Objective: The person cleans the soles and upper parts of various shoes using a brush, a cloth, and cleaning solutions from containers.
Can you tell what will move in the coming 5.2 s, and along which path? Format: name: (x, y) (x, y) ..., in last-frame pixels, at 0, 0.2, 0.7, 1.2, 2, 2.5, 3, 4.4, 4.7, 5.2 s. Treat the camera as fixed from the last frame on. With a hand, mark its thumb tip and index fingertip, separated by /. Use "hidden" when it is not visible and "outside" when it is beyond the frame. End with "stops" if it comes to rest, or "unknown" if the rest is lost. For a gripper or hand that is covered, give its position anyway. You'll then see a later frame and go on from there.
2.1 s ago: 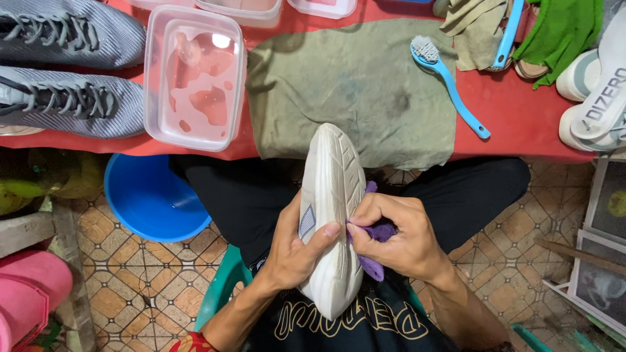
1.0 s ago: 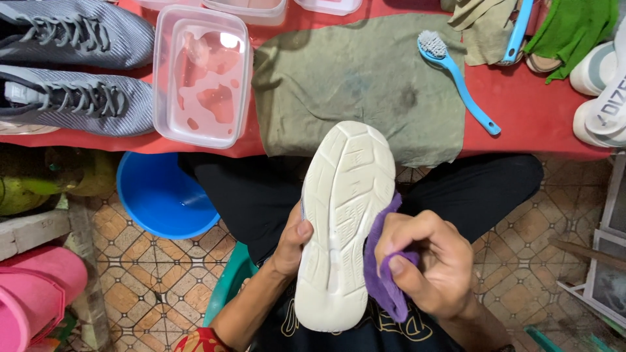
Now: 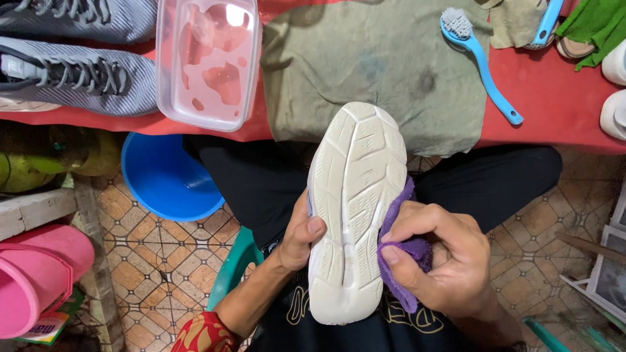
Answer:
white and beige sneaker: (355, 211) (355, 209) (357, 203) (361, 199) (357, 191) (344, 182) (303, 165) (330, 150) (334, 151) (336, 160)
purple cloth: (403, 249) (402, 249) (400, 255) (403, 253) (403, 273) (491, 227) (543, 202) (386, 248) (386, 255) (391, 258)
left hand: (321, 221)/(343, 171) (320, 219)/(341, 171) (319, 215)/(341, 166) (320, 223)/(347, 165) (320, 244)/(322, 176) (312, 227)/(324, 145) (288, 212)/(288, 146) (307, 179)/(312, 123) (307, 183)/(310, 129) (310, 190)/(319, 135)
right hand: (383, 248)/(390, 241) (383, 246)/(389, 239) (398, 256)/(402, 245) (408, 264)/(399, 253) (437, 290)/(428, 266) (568, 244)/(581, 205) outside/(617, 180) (356, 247)/(371, 248) (353, 256)/(369, 254) (363, 265)/(372, 253)

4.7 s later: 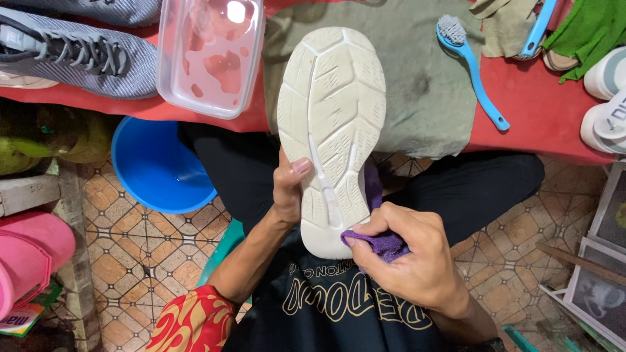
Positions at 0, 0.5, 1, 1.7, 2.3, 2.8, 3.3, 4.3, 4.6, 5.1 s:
white and beige sneaker: (332, 140) (334, 147) (340, 154) (356, 167) (356, 184) (350, 182) (349, 193) (347, 199) (346, 198) (346, 209)
purple cloth: (379, 238) (384, 241) (395, 219) (403, 202) (405, 219) (399, 215) (398, 213) (394, 212) (394, 214) (398, 221)
left hand: (304, 168)/(310, 118) (307, 175)/(318, 123) (313, 190)/(326, 126) (343, 194)/(339, 134) (344, 191)/(353, 128) (334, 199)/(341, 131) (344, 202)/(349, 148) (342, 210)/(341, 150) (344, 209)/(340, 150) (340, 208)/(346, 151)
right hand: (347, 238)/(363, 237) (356, 247)/(366, 236) (378, 217)/(389, 208) (377, 198)/(390, 197) (378, 204)/(401, 208) (374, 201)/(383, 201) (371, 210)/(386, 206) (366, 209)/(386, 207) (365, 212)/(388, 212) (372, 224)/(390, 224)

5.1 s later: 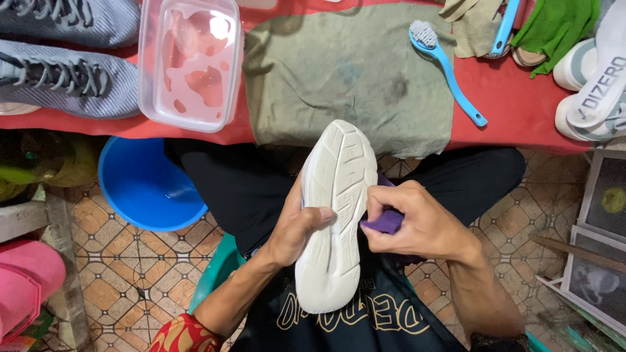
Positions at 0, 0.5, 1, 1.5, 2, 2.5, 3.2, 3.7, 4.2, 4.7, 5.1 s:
white and beige sneaker: (335, 213) (345, 206) (347, 193) (353, 189) (351, 191) (349, 191) (349, 181) (341, 178) (344, 189) (334, 198) (340, 204)
purple cloth: (386, 221) (398, 245) (405, 241) (403, 225) (406, 244) (405, 244) (394, 224) (380, 219) (403, 187) (402, 196) (414, 209)
left hand: (329, 212)/(332, 156) (324, 223)/(332, 151) (328, 229)/(336, 142) (323, 221)/(344, 156) (320, 213)/(332, 143) (322, 207)/(324, 151) (352, 193)/(341, 135) (354, 188)/(336, 138) (363, 205)/(348, 165) (352, 207)/(335, 165) (360, 212)/(344, 172)
right hand: (362, 226)/(379, 225) (376, 242)/(392, 238) (438, 211)/(434, 209) (426, 183)/(422, 183) (434, 214)/(427, 205) (433, 211)/(425, 202) (416, 183)/(408, 183) (406, 172)/(404, 172) (385, 170)/(399, 170) (396, 192)/(402, 187) (398, 202)/(413, 198)

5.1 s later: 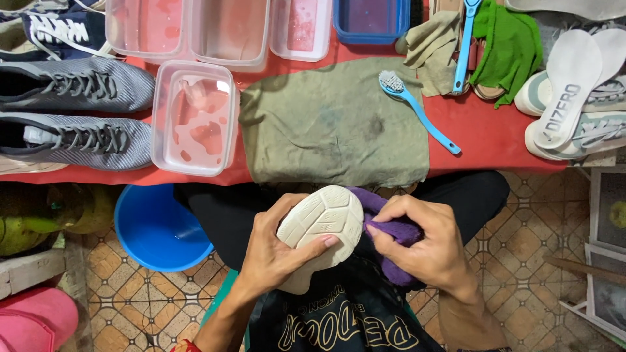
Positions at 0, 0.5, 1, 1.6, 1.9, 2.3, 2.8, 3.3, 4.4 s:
white and beige sneaker: (318, 233) (303, 224) (270, 215) (295, 179) (307, 168) (297, 187) (363, 199) (329, 143) (325, 126)
purple cloth: (393, 235) (378, 221) (575, 130) (492, 121) stops
light blue long-handled brush: (419, 110) (419, 110) (419, 110) (419, 110) (419, 110) (419, 110) (419, 110) (419, 110) (215, 92)
left hand: (334, 239)/(321, 205) (317, 235)/(297, 199) (282, 214)/(256, 184) (256, 153)/(261, 142) (306, 173)/(283, 149) (281, 164)/(317, 163) (305, 186)/(315, 187) (315, 176)/(286, 149) (309, 156)/(292, 122)
right hand: (368, 228)/(380, 224) (370, 217)/(378, 214) outside (322, 197)/(316, 174) (333, 195)/(342, 166) (360, 186)/(358, 144) (398, 185)/(383, 170) (409, 115)/(424, 103) (206, 114)/(214, 116)

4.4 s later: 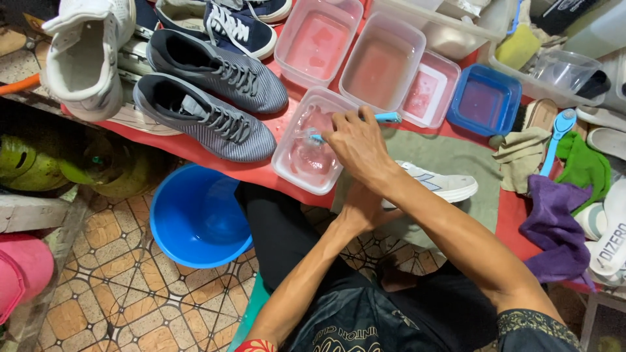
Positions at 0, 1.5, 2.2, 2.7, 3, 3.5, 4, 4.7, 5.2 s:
white and beige sneaker: (428, 186) (442, 190) (441, 195) (415, 199) (419, 200) (417, 197) (439, 193) (431, 190) (432, 192)
light blue long-handled brush: (352, 125) (378, 136) (373, 151) (418, 80) (414, 73) (419, 100) (442, 194) (439, 223) (470, 212)
left hand: (404, 206)/(394, 170) (405, 209)/(394, 169) (408, 217)/(398, 174) (408, 220)/(403, 187) (408, 222)/(402, 188) (411, 224)/(398, 184) (415, 231)/(396, 188) (392, 227)/(397, 186) (393, 228)/(400, 194)
right hand: (329, 138)/(332, 142) (364, 136)/(363, 133) (366, 162)/(364, 147) (404, 80)/(404, 82) (398, 74)/(394, 72) (408, 102)/(403, 95) (440, 209)/(436, 180) (440, 241)/(436, 214) (467, 225)/(462, 208)

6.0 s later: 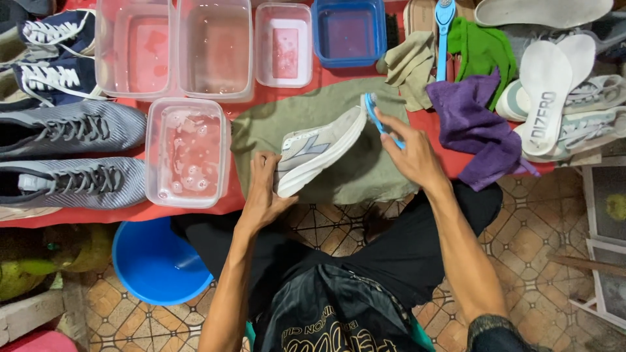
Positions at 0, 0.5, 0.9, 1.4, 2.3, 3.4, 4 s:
white and beige sneaker: (319, 151) (325, 156) (322, 152) (318, 152) (298, 176) (283, 188) (283, 190)
light blue long-handled brush: (385, 127) (400, 149) (364, 181) (357, 195) (346, 191) (355, 168) (351, 189)
left hand: (300, 198)/(284, 163) (302, 200)/(289, 169) (303, 199)/(288, 165) (299, 197)/(283, 162) (300, 219)/(269, 167) (285, 230)/(248, 196) (302, 230)/(264, 179)
right hand: (382, 134)/(373, 113) (404, 159)/(389, 143) (368, 189)/(347, 170) (351, 201)/(331, 180) (333, 201)/(307, 207) (342, 174)/(326, 181) (324, 216)/(308, 214)

